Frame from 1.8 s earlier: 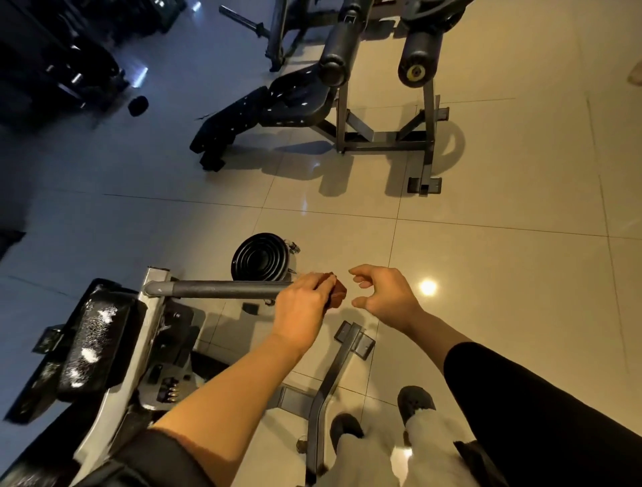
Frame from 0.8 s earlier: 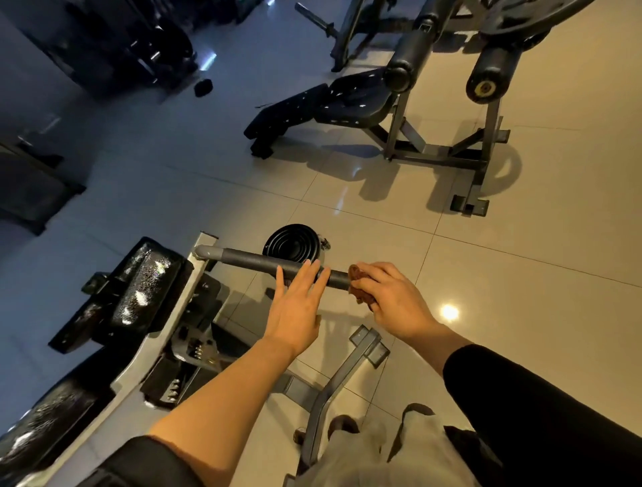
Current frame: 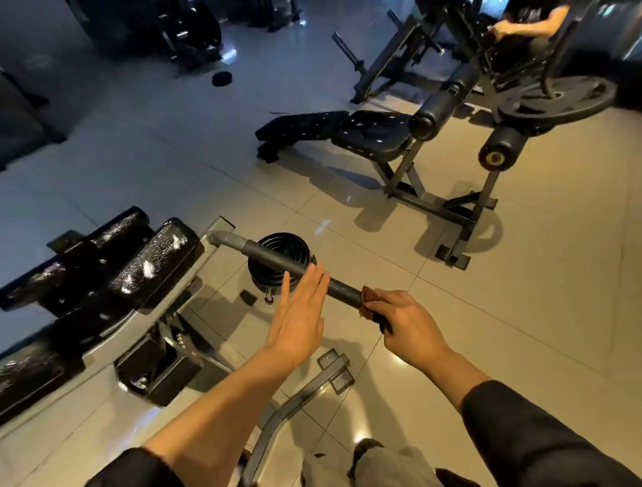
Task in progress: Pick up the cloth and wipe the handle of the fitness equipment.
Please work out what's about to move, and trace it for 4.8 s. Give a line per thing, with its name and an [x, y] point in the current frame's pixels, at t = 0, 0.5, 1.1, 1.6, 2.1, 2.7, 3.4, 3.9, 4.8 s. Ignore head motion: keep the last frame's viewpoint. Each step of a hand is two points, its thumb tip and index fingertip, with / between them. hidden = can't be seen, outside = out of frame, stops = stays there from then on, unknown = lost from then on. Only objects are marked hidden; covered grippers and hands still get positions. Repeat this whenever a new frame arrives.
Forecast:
dark red cleaning cloth: [368, 302] [263, 226] [263, 238] [278, 252] [374, 301] [366, 281] [254, 268] [286, 278] [350, 313]
left hand: [320, 309]/[322, 263] [284, 264]/[244, 241] [300, 274]/[263, 258] [323, 286]/[288, 272] [360, 313]/[329, 287] [360, 278]/[336, 264] [250, 264]/[229, 255] [284, 279]/[273, 262] [333, 304]/[334, 296]
right hand: [385, 328]/[364, 304] [273, 235]/[250, 211] [272, 249]/[246, 238] [294, 257]/[274, 255] [398, 313]/[381, 315] [364, 284]/[339, 275] [332, 285]/[292, 270] [338, 290]/[296, 273] [365, 306]/[326, 277]

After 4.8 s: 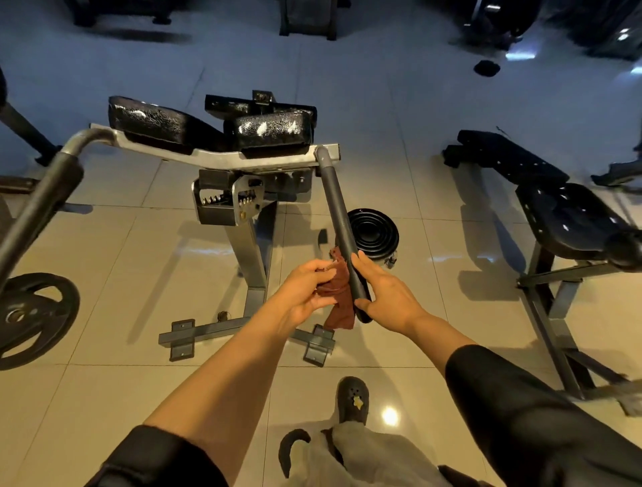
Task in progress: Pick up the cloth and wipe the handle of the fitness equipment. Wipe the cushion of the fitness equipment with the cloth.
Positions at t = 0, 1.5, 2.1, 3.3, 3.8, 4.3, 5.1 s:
dark red cleaning cloth: [338, 290] [110, 108] [155, 124] [131, 122] [141, 115] [175, 132] [148, 116]
left hand: [335, 273]/[340, 267] [103, 138]/[104, 118] [97, 152]/[72, 105] [94, 157]/[64, 109] [96, 158]/[66, 108] [98, 161]/[74, 111] [93, 158]/[73, 111]
right hand: [355, 300]/[351, 250] [130, 127]/[111, 92] [190, 153]/[149, 118] [141, 147]/[105, 122] [131, 137]/[103, 116] [200, 174]/[171, 137] [141, 138]/[107, 114]

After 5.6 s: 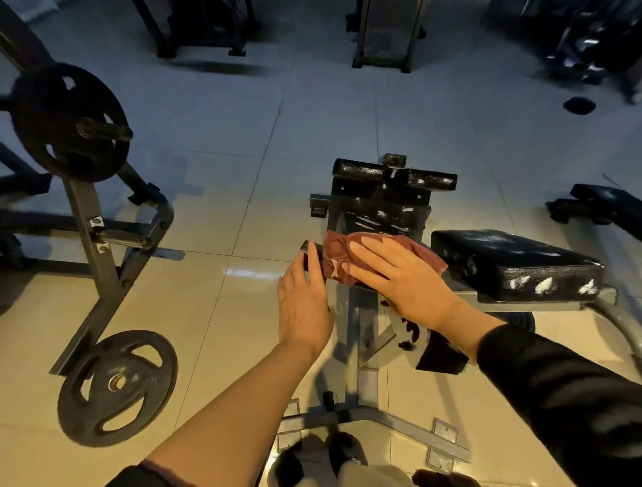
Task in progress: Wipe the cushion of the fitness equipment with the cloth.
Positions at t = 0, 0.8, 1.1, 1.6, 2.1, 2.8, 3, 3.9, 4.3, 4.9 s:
dark red cleaning cloth: [373, 254] [330, 259] [358, 262] [382, 266] [421, 274] [499, 249] [519, 260] [602, 272] [528, 272] [598, 275]
left hand: [320, 298]/[306, 241] [323, 295]/[282, 242] [328, 294]/[293, 240] [329, 301]/[303, 241] [342, 303]/[336, 244] [507, 309]/[511, 260] [519, 313]/[530, 270] [593, 298]/[632, 276] [486, 316]/[537, 302] [570, 311]/[613, 293]
right hand: [386, 287]/[348, 261] [338, 271]/[324, 253] [393, 290]/[369, 267] [420, 312]/[395, 281] [451, 331]/[437, 287] [533, 297]/[513, 262] [559, 308]/[520, 272] [621, 345]/[635, 297] [622, 343]/[634, 299] [639, 347]/[638, 317]

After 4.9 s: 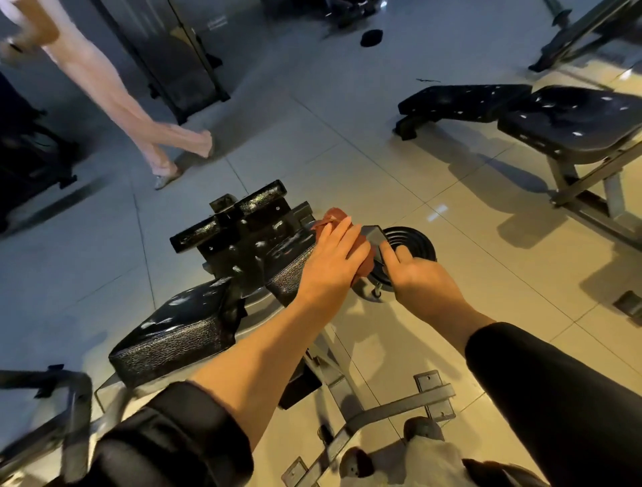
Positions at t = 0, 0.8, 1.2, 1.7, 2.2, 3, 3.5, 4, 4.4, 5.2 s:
dark red cleaning cloth: [344, 236] [295, 287] [310, 276] [293, 306] [272, 293] [335, 247] [336, 247] [346, 225] [334, 237] [276, 302]
left hand: [348, 277]/[361, 244] [304, 301]/[305, 275] [306, 308]/[312, 271] [297, 335]/[303, 316] [303, 309]/[274, 270] [367, 247]/[358, 234] [351, 282]/[359, 257] [358, 258]/[363, 229] [347, 277]/[354, 247] [301, 335]/[297, 300]
right hand: [406, 271]/[394, 246] [396, 275]/[385, 236] [389, 277]/[384, 239] [391, 275]/[385, 238] [400, 278]/[385, 242] unknown

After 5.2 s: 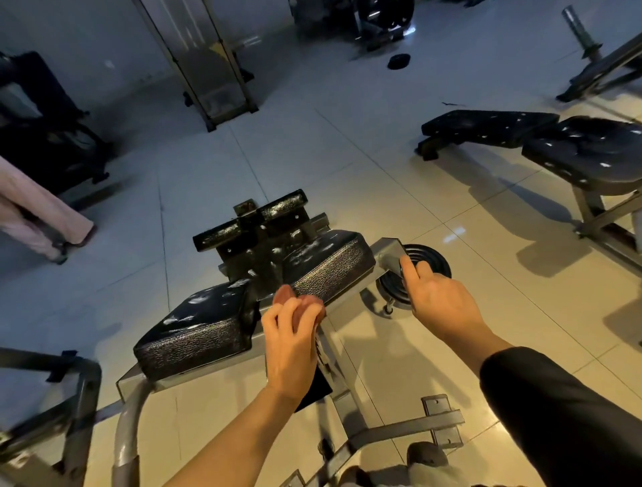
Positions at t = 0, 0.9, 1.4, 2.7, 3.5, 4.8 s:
dark red cleaning cloth: [296, 303] [323, 285] [303, 280] [347, 262] [360, 257] [325, 292]
left hand: [317, 338]/[317, 303] [324, 320]/[337, 288] [326, 293]/[300, 261] [344, 283]/[337, 253] [345, 296]/[316, 267] [279, 322]/[269, 291]
right hand: [421, 288]/[408, 250] [408, 291]/[408, 254] [415, 291]/[408, 250] [433, 276]/[416, 257] [356, 255]/[363, 224] [304, 311]/[281, 285]

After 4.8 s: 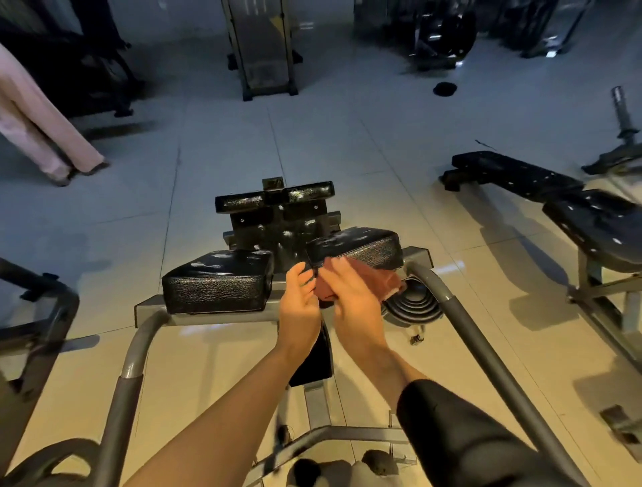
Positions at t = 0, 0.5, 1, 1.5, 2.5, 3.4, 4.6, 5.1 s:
dark red cleaning cloth: [363, 281] [323, 336] [390, 457] outside [619, 304] [414, 229] [391, 229] [407, 228]
left hand: [310, 297]/[308, 266] [306, 319]/[318, 305] [359, 431]/[364, 435] outside [531, 299]/[533, 282] [426, 255]/[402, 247] [411, 247]/[410, 258] [406, 244]/[405, 256]
right hand: [339, 293]/[323, 263] [318, 333]/[318, 308] [405, 443]/[399, 427] outside [598, 311]/[631, 282] [425, 233]/[409, 225] [386, 219]/[388, 225] [402, 226]/[409, 226]

